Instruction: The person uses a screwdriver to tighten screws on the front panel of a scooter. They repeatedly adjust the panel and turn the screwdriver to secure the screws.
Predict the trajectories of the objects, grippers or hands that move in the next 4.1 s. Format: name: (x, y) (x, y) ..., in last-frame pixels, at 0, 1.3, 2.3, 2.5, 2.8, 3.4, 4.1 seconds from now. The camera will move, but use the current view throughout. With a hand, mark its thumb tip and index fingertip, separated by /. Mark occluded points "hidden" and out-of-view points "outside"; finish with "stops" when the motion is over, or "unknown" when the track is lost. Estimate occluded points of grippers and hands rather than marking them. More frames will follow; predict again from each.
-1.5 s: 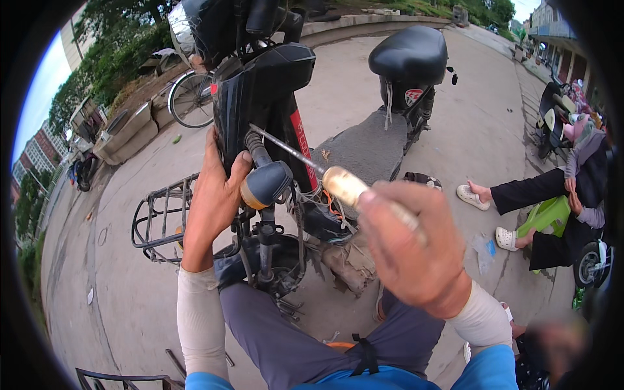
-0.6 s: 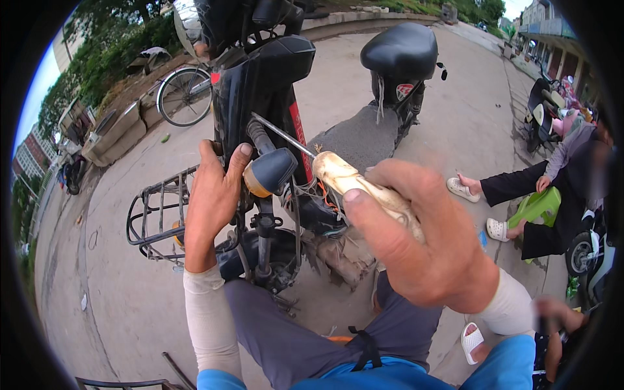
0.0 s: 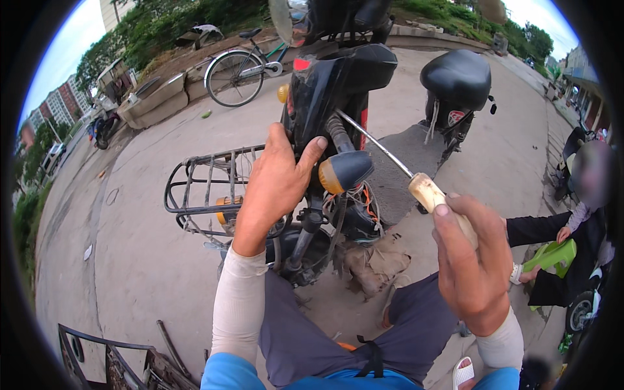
screwdriver with cream handle: (422, 187) (431, 173) (428, 169) (424, 166) (424, 167) (426, 169) (424, 173)
left hand: (322, 136)/(287, 145) (316, 142)/(285, 144) (315, 150)/(287, 142) (315, 149)/(286, 140) (316, 145)/(288, 137) stops
right hand: (443, 228)/(441, 203) (451, 222)/(473, 177) (442, 217)/(464, 178) (447, 213)/(462, 175) (448, 204)/(464, 172) (460, 197)/(474, 168) (446, 210)/(457, 178)

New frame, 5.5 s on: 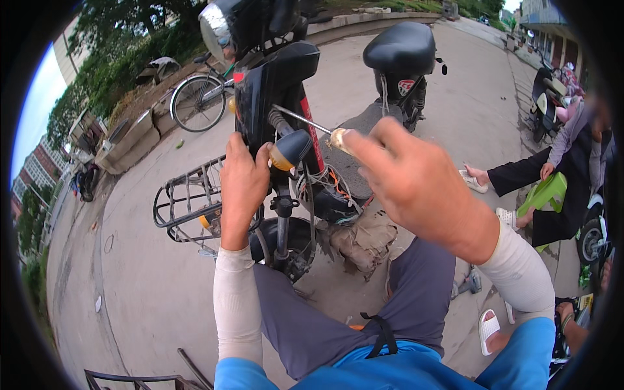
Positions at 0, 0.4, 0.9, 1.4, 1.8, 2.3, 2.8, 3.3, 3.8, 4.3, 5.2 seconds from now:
screwdriver with cream handle: (337, 138) (341, 135) (330, 126) (326, 131) (342, 138) (342, 140) (349, 137) (335, 139) (341, 137) (335, 137) (337, 142)
right hand: (370, 166)/(356, 134) (361, 151)/(353, 118) (368, 147)/(348, 111) (358, 159)/(346, 130) (363, 154)/(350, 121) (350, 155)/(345, 130) (359, 148)/(350, 120) (354, 158)/(340, 124) (350, 148)/(341, 119) (347, 141)/(335, 136) (341, 159)/(334, 147)

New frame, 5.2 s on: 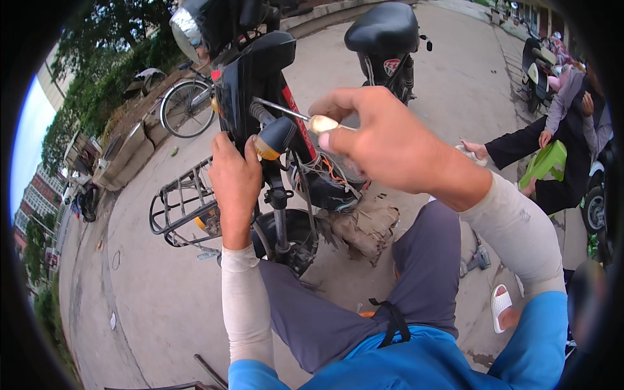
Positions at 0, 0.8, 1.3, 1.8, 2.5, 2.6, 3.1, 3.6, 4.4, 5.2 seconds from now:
screwdriver with cream handle: (320, 125) (310, 108) (329, 114) (325, 121) (331, 126) (328, 129) (326, 127) (328, 124) (375, 102) (289, 86)
left hand: (251, 137)/(229, 138) (253, 136)/(232, 139) (250, 137)/(229, 141) (249, 136)/(228, 143) (246, 138)/(224, 144) (246, 137)/(225, 143) (247, 136)/(226, 143) (247, 138)/(221, 117) (245, 91)/(212, 89) (264, 82)/(278, 35)
right hand: (325, 141)/(318, 131) (339, 130)/(333, 101) (347, 134)/(337, 100) (355, 148)/(351, 115) (354, 154)/(357, 117) (354, 154)/(355, 119) (343, 156)/(351, 130) (349, 160)/(354, 125) (370, 120)/(366, 118) (276, 90)/(272, 84)

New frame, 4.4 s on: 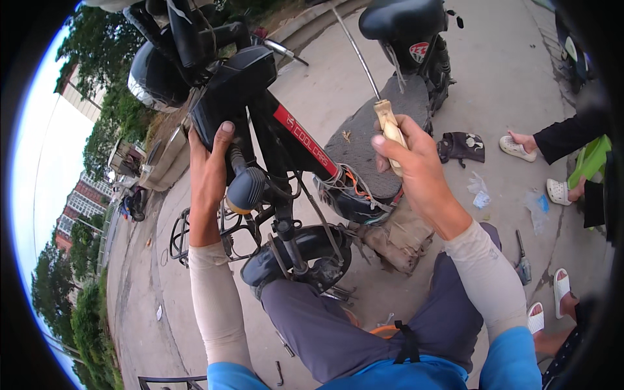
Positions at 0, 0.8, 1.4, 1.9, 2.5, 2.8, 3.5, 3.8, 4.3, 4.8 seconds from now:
screwdriver with cream handle: (384, 110) (291, 97) (294, 95) (318, 101) (270, 207) (255, 212) (264, 203) (277, 191) (313, 173) (415, 123)
left hand: (227, 122)/(207, 116) (249, 106)/(247, 51) (252, 78)/(260, 37) (234, 187)/(196, 161) (239, 167)/(218, 158) (231, 174)/(206, 167) (242, 174)/(216, 154) (255, 172)/(233, 179) (255, 179)/(232, 177) (257, 213)/(227, 190)
right hand: (377, 136)/(376, 131) (274, 105)/(272, 97) (273, 107)/(268, 109) (283, 109)/(289, 100) (262, 213)/(261, 173) (260, 220)/(254, 172) (253, 213)/(253, 163) (258, 206)/(256, 160) (281, 183)/(281, 168) (399, 127)/(394, 117)

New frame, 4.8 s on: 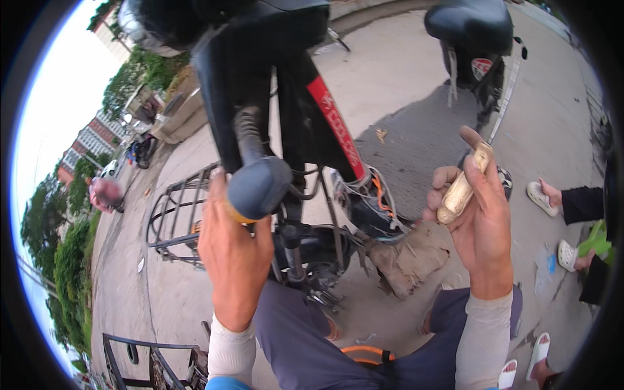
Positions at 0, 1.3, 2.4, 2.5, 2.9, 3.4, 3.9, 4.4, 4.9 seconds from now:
screwdriver with cream handle: (482, 156) (490, 155) (460, 295) (460, 296) (456, 302) (444, 308) (459, 280) (432, 289) (425, 274)
small dark screw: hidden hidden (317, 229) (319, 228) (324, 226) (326, 222) (291, 129) (236, 194) (232, 187)
left hand: (255, 211)/(223, 176) (418, 183)/(418, 175) (304, 231)/(321, 220) (308, 228)/(325, 219) (305, 222)/(325, 213) (301, 225)/(326, 208) (240, 328)/(238, 286) (207, 264)/(198, 249) (221, 260)/(213, 259)
right hand: (465, 157)/(457, 139) (509, 186)/(504, 168) (486, 313)/(487, 292) (486, 312)/(486, 292) (465, 325)/(486, 309) (459, 333)/(465, 313) (475, 321)/(489, 295) (446, 326)/(470, 301) (448, 309)/(470, 282)

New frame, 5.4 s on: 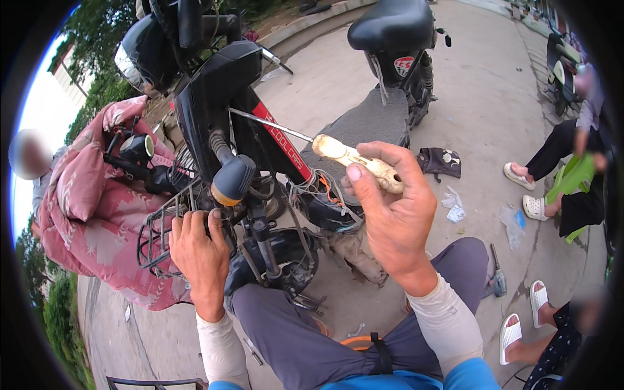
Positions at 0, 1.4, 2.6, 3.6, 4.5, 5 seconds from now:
screwdriver with cream handle: (326, 146) (270, 109) (276, 98) (279, 101) (263, 88) (289, 86)
left hand: (213, 211)/(206, 219) (225, 190)/(217, 200) (233, 181)/(222, 191) (237, 182)/(226, 191) (239, 180)/(228, 180) (248, 181)/(235, 187)
right hand: (352, 170)/(359, 152) (293, 148)/(288, 110) (294, 132)/(290, 95) (295, 126)/(292, 92) (272, 114)/(280, 97) (307, 96)/(306, 69)

